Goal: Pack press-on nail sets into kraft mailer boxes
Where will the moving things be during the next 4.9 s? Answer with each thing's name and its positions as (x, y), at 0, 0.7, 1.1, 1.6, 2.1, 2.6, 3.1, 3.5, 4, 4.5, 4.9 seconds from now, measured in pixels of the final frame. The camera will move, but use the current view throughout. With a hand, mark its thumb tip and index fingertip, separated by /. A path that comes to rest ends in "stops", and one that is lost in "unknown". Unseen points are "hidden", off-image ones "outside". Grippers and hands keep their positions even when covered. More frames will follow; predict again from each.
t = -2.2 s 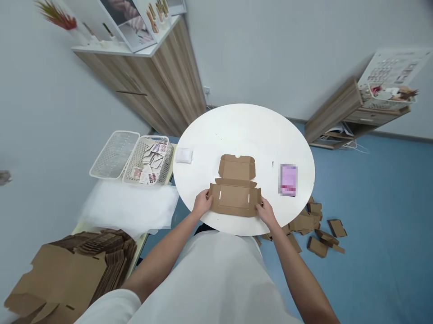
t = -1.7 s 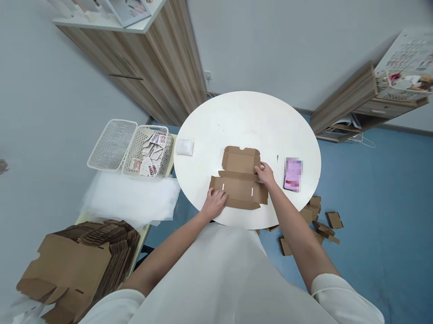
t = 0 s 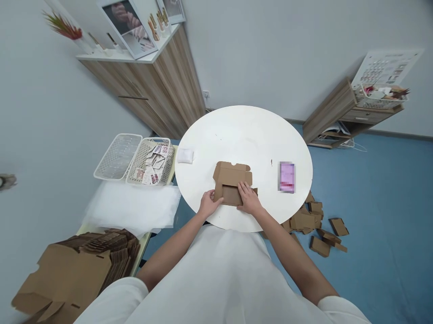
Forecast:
kraft mailer box: (231, 186) (230, 188) (230, 187) (234, 187) (238, 188) (237, 188) (238, 180) (239, 178) stops
white foam-wrapped packet: (185, 156) (185, 156) (185, 156) (185, 156) (185, 156) (185, 156) (185, 156) (185, 156) (187, 157) (195, 166) (228, 177)
left hand: (219, 197)/(214, 191) (214, 196)/(214, 193) (223, 209)/(218, 183) (227, 209)/(222, 182) (231, 211)/(225, 183) (224, 201)/(221, 193) (226, 194)/(225, 187) (200, 188)/(199, 183) (183, 160)/(178, 155) (189, 170)/(190, 163) (219, 182)/(220, 173)

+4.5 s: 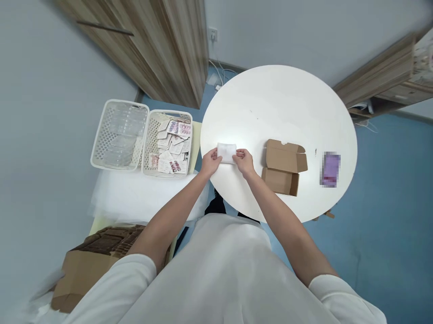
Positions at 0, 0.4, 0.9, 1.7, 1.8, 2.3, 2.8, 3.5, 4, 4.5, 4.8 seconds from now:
kraft mailer box: (283, 170) (283, 170) (283, 170) (278, 176) (275, 178) (274, 178) (281, 174) (275, 193) (274, 194) (275, 200) (275, 202)
white foam-wrapped packet: (227, 153) (275, 173) (277, 179) (269, 184) (269, 184) (269, 184) (269, 184) hidden hidden hidden hidden
left hand: (222, 158)/(219, 148) (267, 178)/(265, 166) (272, 186)/(271, 176) (262, 186)/(259, 178) (259, 187)/(256, 179) (252, 157)/(253, 162) (263, 153)/(267, 155) (265, 200)/(261, 188) (261, 210)/(262, 188) (262, 195)/(260, 182) (262, 197)/(263, 184)
right hand: (233, 156)/(236, 152) (284, 179)/(286, 173) (287, 188)/(282, 183) (292, 193)/(286, 185) (289, 196)/(284, 187) (313, 176)/(297, 177) (317, 164)/(298, 159) (288, 206)/(285, 195) (281, 214)/(287, 197) (299, 203)/(290, 195) (299, 204)/(289, 197)

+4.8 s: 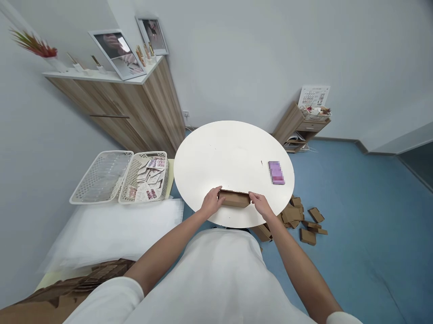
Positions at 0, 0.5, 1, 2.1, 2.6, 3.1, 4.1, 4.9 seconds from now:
kraft mailer box: (234, 199) (233, 199) (232, 199) (237, 200) (290, 206) (312, 210) hidden hidden
left hand: (224, 197)/(223, 188) (221, 197)/(222, 190) (222, 196)/(222, 195) (232, 207)/(224, 196) (283, 212)/(275, 196) (307, 215)/(299, 200) (200, 217)/(196, 211) (139, 211)/(138, 207)
right hand: (250, 194)/(246, 194) (250, 196)/(248, 192) (247, 197)/(245, 197) (247, 208)/(252, 198) (302, 215)/(305, 208) (324, 225)/(328, 223) (224, 212)/(221, 210) (157, 193)/(156, 192)

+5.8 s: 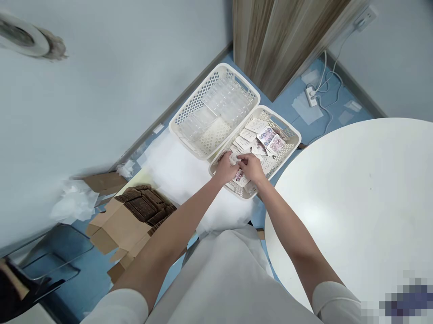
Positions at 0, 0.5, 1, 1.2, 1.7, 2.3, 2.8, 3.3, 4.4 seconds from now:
press-on nail card: (235, 158) (249, 167) (269, 255) (288, 280) (348, 319) outside outside (362, 320) (293, 244)
left hand: (237, 167)/(233, 152) (239, 181)/(233, 165) (260, 264)/(263, 248) (284, 286)/(284, 270) outside/(350, 313) outside/(365, 299) outside/(363, 314) outside/(362, 310) (285, 247)/(290, 235)
right hand: (240, 163)/(237, 158) (258, 182)/(258, 170) (270, 289)/(273, 273) (294, 316)/(296, 300) outside outside outside outside (289, 260)/(301, 245)

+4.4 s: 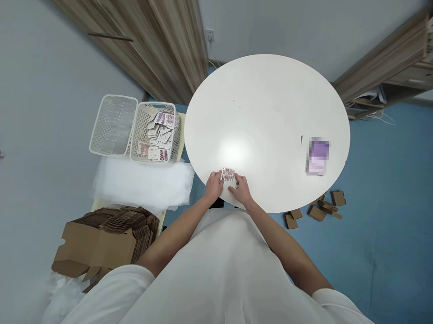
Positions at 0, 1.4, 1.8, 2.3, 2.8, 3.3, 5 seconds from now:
press-on nail card: (228, 176) (212, 152) stops
clear plastic hinged case: hidden hidden hidden hidden hidden (104, 139) (109, 160)
left hand: (222, 181)/(223, 171) (208, 167)/(208, 155) (204, 180)/(202, 168) (184, 209)/(183, 196) (137, 199)/(138, 186) (102, 150)/(102, 138) (104, 166)/(100, 157)
right hand: (230, 187)/(235, 173) (213, 173)/(214, 160) (219, 181)/(219, 166) (201, 196)/(196, 190) (151, 190)/(150, 185) (106, 136)/(109, 133) (115, 166)/(116, 156)

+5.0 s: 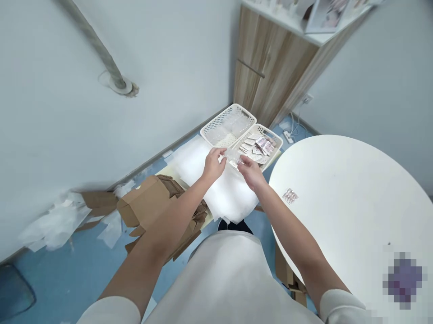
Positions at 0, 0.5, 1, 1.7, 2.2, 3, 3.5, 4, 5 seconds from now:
clear plastic hinged case: (233, 157) (291, 239) (353, 281) (371, 276) (375, 279) (378, 281) (373, 280) (363, 271) (324, 248)
left hand: (225, 159)/(228, 151) (286, 234)/(283, 226) (354, 274)/(341, 261) (367, 273)/(355, 269) (364, 291)/(370, 258) (369, 294)/(367, 257) (359, 278)/(351, 262) (351, 280)/(343, 265) (310, 254)/(310, 242)
right hand: (238, 166)/(237, 157) (305, 254)/(304, 236) (377, 297)/(368, 274) (375, 303)/(379, 279) (376, 301)/(384, 286) (385, 307)/(389, 289) (398, 305)/(389, 285) (399, 272)/(368, 262) (329, 272)/(329, 259)

